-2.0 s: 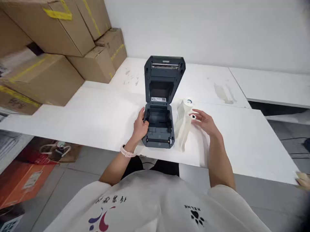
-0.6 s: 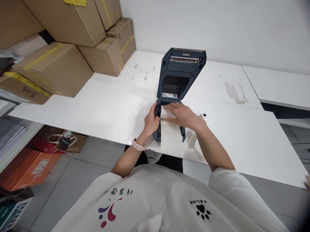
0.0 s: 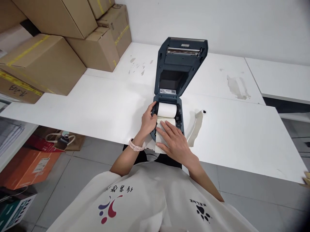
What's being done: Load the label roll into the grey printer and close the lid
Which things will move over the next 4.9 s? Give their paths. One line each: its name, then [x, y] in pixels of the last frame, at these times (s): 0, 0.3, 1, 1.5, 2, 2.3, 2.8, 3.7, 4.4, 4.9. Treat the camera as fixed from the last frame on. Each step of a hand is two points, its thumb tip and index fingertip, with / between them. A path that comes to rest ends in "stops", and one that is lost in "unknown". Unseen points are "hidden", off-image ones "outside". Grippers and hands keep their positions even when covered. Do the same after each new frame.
grey label printer with hinged lid: [171, 94] [171, 94] [173, 96] [170, 116] [169, 116] [169, 116] [169, 117] [174, 106] [171, 92] [171, 92]
large white label roll: [167, 110] [167, 110] [167, 110] [167, 110] [167, 110] [167, 110] [167, 110] [167, 110] [166, 110] [187, 109]
left hand: [155, 115]/[156, 102] [156, 113]/[156, 101] [161, 137]/[149, 121] [158, 124]/[149, 111] [158, 129]/[153, 117] [159, 145]/[154, 149] [155, 142]/[151, 151] [151, 113]/[151, 99] [157, 115]/[151, 98] [157, 114]/[150, 98]
right hand: [156, 143]/[154, 127] [156, 143]/[155, 129] [227, 40]/[191, 49] [180, 123]/[190, 106] [177, 125]/[181, 111] [177, 126]/[181, 111] [170, 122]/[186, 104] [198, 111]/[204, 90] [162, 109]/[162, 94] [185, 120]/[176, 97]

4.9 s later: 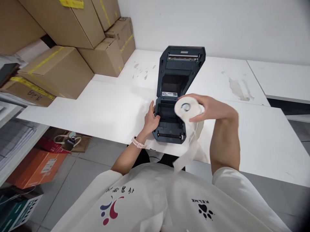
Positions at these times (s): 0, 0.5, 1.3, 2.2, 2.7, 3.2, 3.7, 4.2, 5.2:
grey label printer with hinged lid: [173, 94] [173, 94] [173, 94] [173, 94] [173, 94] [173, 114] [171, 116] stops
large white label roll: [188, 110] [201, 99] stops
small white label roll: [205, 115] [205, 115] [174, 110] [168, 116] stops
left hand: [160, 116]/[153, 101] [159, 116]/[154, 100] [159, 116]/[156, 101] [163, 116]/[156, 103] [168, 130]/[154, 113] [148, 126]/[150, 119] [165, 130]/[157, 118] [168, 147]/[170, 154] [174, 147]/[173, 150]
right hand: [187, 120]/[178, 99] [197, 104]/[199, 92] [176, 115]/[170, 111] [166, 140]/[162, 131] [203, 88]/[204, 73] [196, 109]/[184, 105] [177, 129]/[186, 113] [177, 124]/[187, 110] [173, 123]/[187, 110]

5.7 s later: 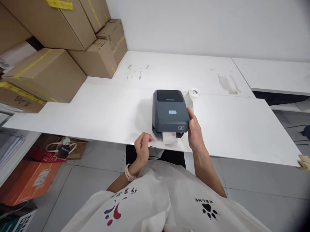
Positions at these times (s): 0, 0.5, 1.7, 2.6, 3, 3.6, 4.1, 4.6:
grey label printer with hinged lid: [170, 113] [170, 97] [168, 94] stops
large white label roll: [193, 95] [193, 95] [193, 95] [194, 96] [192, 93] [164, 110] stops
small white label roll: [165, 113] [165, 113] [209, 115] stops
left hand: [149, 134]/[153, 141] [160, 113]/[153, 104] [155, 114]/[152, 100] [155, 115]/[152, 100] [155, 115]/[153, 100] [154, 115]/[153, 101] [154, 114]/[154, 103] [163, 127]/[152, 114]
right hand: [189, 119]/[187, 107] [196, 74]/[186, 67] [206, 119]/[206, 114] [195, 102]/[194, 90] [190, 96]/[183, 91] [161, 116]/[158, 106] [162, 133]/[157, 124] [188, 107]/[182, 100]

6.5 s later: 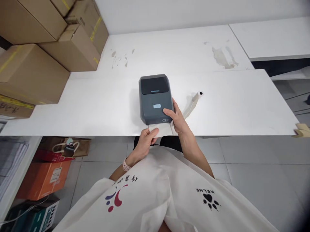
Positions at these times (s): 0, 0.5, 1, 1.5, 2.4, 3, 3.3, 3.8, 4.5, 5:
grey label printer with hinged lid: [156, 99] [156, 99] [156, 98] [154, 78] [153, 75] stops
large white label roll: [155, 95] [155, 95] [155, 95] [155, 95] [152, 95] [186, 77] stops
small white label roll: [199, 95] [199, 95] [199, 95] [199, 95] [199, 95] [199, 95] [199, 95] [205, 103] [174, 81] [159, 95]
left hand: [159, 128]/[154, 137] [137, 123]/[140, 126] [148, 118]/[138, 106] [144, 95]/[136, 83] [144, 103]/[142, 89] stops
right hand: [160, 111]/[170, 93] [158, 106]/[175, 82] [161, 100]/[171, 83] [172, 57]/[174, 39] [152, 104]/[146, 92] [183, 82]/[184, 70] [203, 82]/[203, 73] [206, 102]/[207, 102] [183, 76]/[179, 72] [168, 98]/[161, 87]

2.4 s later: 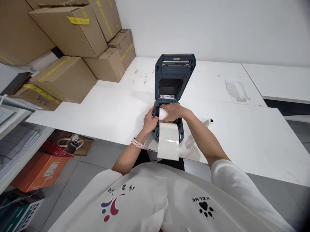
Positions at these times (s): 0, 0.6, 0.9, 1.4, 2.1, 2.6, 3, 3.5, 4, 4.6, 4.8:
large white label roll: [166, 114] [200, 104] stops
small white label roll: [210, 122] [210, 122] [210, 122] [215, 131] [193, 116] [174, 119] [185, 117] [167, 118] stops
left hand: [156, 119]/[156, 106] [157, 119]/[156, 105] [156, 119]/[156, 105] [157, 118]/[156, 105] [157, 118]/[156, 105] [157, 118]/[156, 105] [157, 119]/[156, 106] [158, 119]/[156, 106] [162, 117]/[155, 105] [168, 127]/[156, 111] [167, 137]/[153, 118]
right hand: [164, 121]/[160, 109] [196, 107]/[198, 97] [215, 111]/[216, 103] [216, 131]/[217, 130] [202, 113]/[197, 106] [182, 123]/[177, 112] [187, 107]/[173, 113] [164, 119]/[163, 116] [169, 136]/[163, 131] [193, 100]/[192, 90] [202, 59]/[193, 53]

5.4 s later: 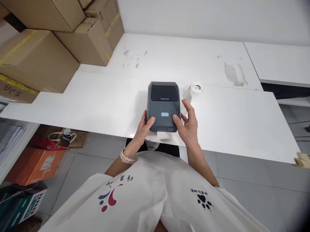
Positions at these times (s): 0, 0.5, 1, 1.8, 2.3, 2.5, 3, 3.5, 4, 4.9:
grey label printer with hinged lid: [164, 106] [164, 107] [163, 108] [166, 105] [164, 83] stops
large white label roll: [196, 90] [196, 90] [196, 90] [196, 90] [196, 90] [196, 90] [196, 90] [196, 90] [196, 90] [161, 103]
small white label roll: [162, 106] [162, 106] [162, 106] [162, 106] [162, 106] [162, 106] [166, 112] [201, 111] [197, 110] hidden
left hand: [152, 116]/[149, 108] [152, 121]/[149, 113] [166, 136]/[165, 144] [140, 115]/[145, 104] [157, 106]/[149, 90] [154, 107]/[147, 90] [152, 107]/[146, 90] stops
right hand: [174, 115]/[181, 100] [172, 115]/[178, 103] [171, 114]/[179, 101] [191, 109]/[185, 96] [179, 65]/[190, 46] [171, 90]/[168, 87] [165, 116]/[157, 109] [198, 114]/[200, 108] [198, 101]/[207, 86] [160, 112]/[157, 101]

